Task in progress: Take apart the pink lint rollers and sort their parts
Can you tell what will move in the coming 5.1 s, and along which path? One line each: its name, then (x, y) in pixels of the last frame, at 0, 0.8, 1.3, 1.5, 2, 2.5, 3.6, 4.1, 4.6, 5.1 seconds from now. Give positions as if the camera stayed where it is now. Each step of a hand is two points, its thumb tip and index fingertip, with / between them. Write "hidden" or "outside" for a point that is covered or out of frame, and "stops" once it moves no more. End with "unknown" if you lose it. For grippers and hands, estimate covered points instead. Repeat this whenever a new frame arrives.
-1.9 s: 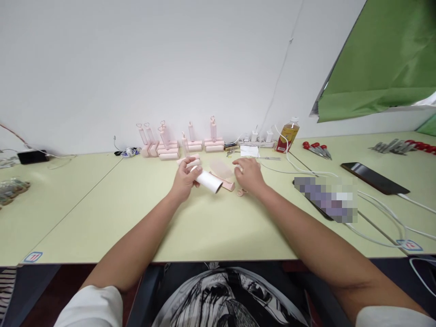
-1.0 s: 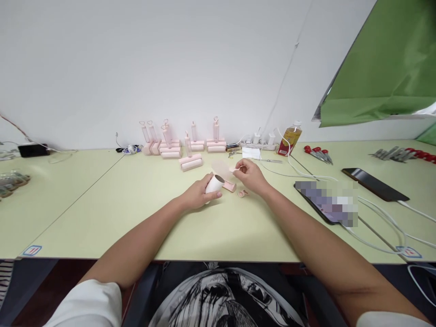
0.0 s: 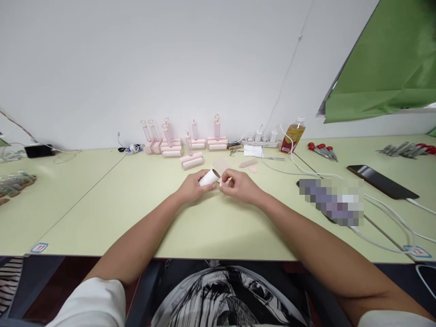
white adhesive roll: (209, 179) (210, 180) (208, 176) (205, 175) (203, 184) (211, 174) (214, 173) (215, 175) (200, 167) (206, 177)
round pink end cap: (220, 181) (217, 175) (212, 171) hidden hidden hidden hidden hidden hidden hidden
round pink end cap: (253, 169) (253, 169) (253, 169) (249, 169) (241, 169) (234, 170) (225, 165) (227, 166) hidden hidden
pink roller frame: (225, 182) (225, 182) (225, 182) (225, 182) (225, 182) (225, 182) (225, 182) (225, 182) (223, 179) (222, 192)
left hand: (217, 186)/(216, 176) (218, 188)/(218, 174) (217, 182)/(214, 174) (213, 178)/(206, 163) (211, 175)/(201, 171) (214, 175)/(204, 171) (213, 173)/(213, 174) (214, 174)/(215, 175) (205, 168)/(193, 152) (211, 175)/(204, 162)
right hand: (222, 188)/(225, 185) (229, 175)/(231, 168) (221, 183)/(221, 162) (242, 167)/(240, 160) (248, 175)/(247, 174) (233, 168)/(236, 165) (233, 169)/(242, 157) (231, 171)/(231, 157) (231, 189)/(231, 184) (226, 174)/(223, 178)

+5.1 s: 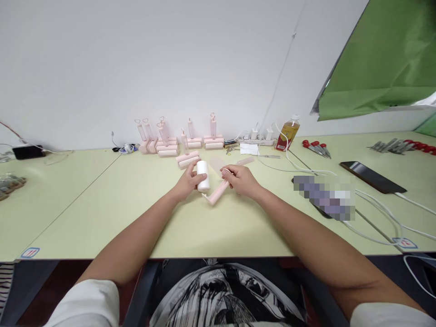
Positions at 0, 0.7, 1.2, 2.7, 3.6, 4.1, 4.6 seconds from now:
white adhesive roll: (203, 176) (211, 183) (206, 185) (207, 183) (196, 174) (195, 177) (202, 179)
pink roller frame: (218, 192) (219, 195) (212, 195) (214, 188) (201, 180) (200, 185) (206, 185)
left hand: (207, 174)/(201, 161) (215, 184)/(213, 167) (206, 187)/(212, 167) (215, 188)/(217, 174) (203, 172)/(198, 170) (201, 177)/(196, 168) (202, 178)/(197, 169)
right hand: (222, 173)/(220, 177) (223, 172)/(221, 171) (217, 175)/(214, 182) (210, 188)/(213, 177) (239, 170)/(238, 168) (239, 193)/(238, 190) (230, 183)/(224, 171)

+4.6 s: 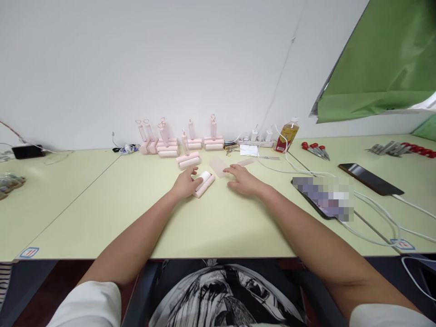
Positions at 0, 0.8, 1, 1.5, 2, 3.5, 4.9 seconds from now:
white adhesive roll: (202, 180) (203, 181) (203, 181) (201, 178) (201, 178) (201, 178) (187, 165)
pink roller frame: (206, 186) (205, 186) (206, 186) (205, 186) hidden hidden (196, 167)
translucent pink handle: (245, 162) (242, 164) (241, 165) (202, 179) (210, 183) (217, 186) (220, 168)
pink heart-shaped loop: (236, 186) (237, 183) (237, 183) (230, 183) (222, 183) hidden hidden
left hand: (202, 179)/(197, 170) (200, 177)/(200, 170) (201, 174)/(201, 168) (210, 179)/(208, 177) (216, 187)/(216, 184) (222, 190)/(214, 188) (200, 168)/(198, 166)
right hand: (230, 184)/(224, 172) (247, 171)/(244, 170) (245, 156)/(241, 157) (226, 179)/(225, 174) (219, 188)/(215, 180) (220, 183)/(231, 186) (237, 159)/(233, 164)

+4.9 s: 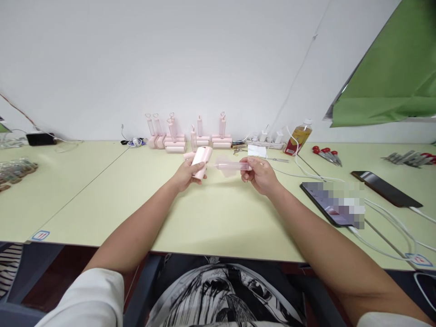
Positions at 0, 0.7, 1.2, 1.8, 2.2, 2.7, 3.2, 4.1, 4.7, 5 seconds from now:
white adhesive roll: (198, 160) (197, 160) (198, 160) (200, 161) (202, 163) (200, 163) (204, 145) (228, 164) stops
pink roller frame: (204, 163) (204, 163) (204, 163) (204, 165) (206, 167) (206, 168) (202, 155) (217, 170) stops
translucent pink handle: (230, 166) (223, 165) (222, 166) (220, 166) (221, 172) (220, 172) (211, 172) (205, 181) stops
translucent roller cover: (227, 172) (227, 172) (227, 172) (227, 172) (227, 172) (227, 172) (227, 172) (238, 158) (233, 161) (230, 165)
left hand: (207, 165)/(205, 163) (206, 169)/(203, 159) (205, 168)/(202, 159) (205, 168)/(203, 162) (208, 170)/(205, 163) (194, 153)/(211, 165) (211, 165)/(212, 165) (213, 174)/(213, 176) stops
right hand: (247, 158)/(242, 163) (237, 170)/(236, 165) (235, 172)/(232, 167) (237, 173)/(226, 169) (230, 179)/(222, 172) (225, 180)/(222, 171) (219, 173)/(215, 174) (239, 163)/(240, 160) (236, 167)/(233, 161) (229, 173)/(227, 165)

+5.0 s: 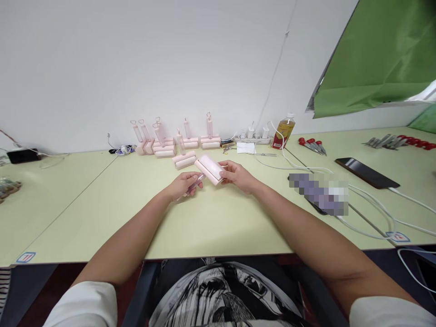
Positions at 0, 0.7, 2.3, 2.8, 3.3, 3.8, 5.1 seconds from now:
white adhesive roll: (211, 166) (218, 169) (215, 165) (213, 158) (213, 160) (213, 161) (214, 149)
pink roller frame: (206, 173) (214, 171) (215, 161) (212, 155) (213, 155) (213, 156) (214, 145)
translucent pink handle: (196, 183) (213, 156) (217, 146) (212, 143) (214, 142) (212, 143) (213, 133)
pink heart-shaped loop: hidden (210, 145) (218, 133) (212, 131) (214, 128) (213, 129) (213, 121)
translucent roller cover: (212, 166) (219, 170) (215, 168) (214, 161) (213, 159) (215, 157) (212, 146)
pink lint roller: (185, 160) (185, 160) hidden (207, 152) (212, 149) (212, 149) (206, 140)
pink lint roller with heart loop: (211, 143) (211, 143) (211, 143) (211, 143) (211, 143) (210, 140) (178, 136)
translucent roller cover: (211, 145) hidden hidden hidden hidden hidden (178, 157)
left hand: (202, 177)/(203, 179) (197, 167)/(198, 167) unknown
right hand: (218, 173)/(216, 165) (221, 176)/(221, 164) (219, 176)/(218, 164) (218, 178)/(214, 166) (217, 174)/(214, 165) (211, 176)/(207, 168) (210, 157)/(209, 154)

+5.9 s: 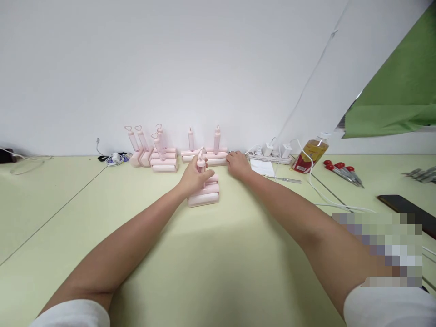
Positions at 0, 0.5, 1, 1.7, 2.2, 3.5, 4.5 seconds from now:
pink lint roller with heart loop: (204, 194) (203, 196) (202, 192) (207, 190) (202, 197) (210, 236) (215, 223)
pink lint roller with heart loop: (206, 182) (206, 180) (206, 177) (209, 176) (222, 183) (223, 195) (223, 195)
translucent roller cover: (204, 200) (203, 200) (202, 196) (207, 194) (203, 200) (203, 233) (186, 191)
left hand: (212, 171)/(207, 162) (210, 189)/(205, 175) (209, 184)/(204, 172) (213, 182)/(207, 171) (204, 192)/(199, 189) (220, 217)/(203, 210) (182, 198)/(185, 182)
right hand: (231, 162)/(226, 162) (233, 164)/(228, 153) (221, 161)/(219, 151) (225, 160)/(226, 148) (230, 184)/(226, 177) (220, 240)/(220, 206) (234, 219)/(230, 215)

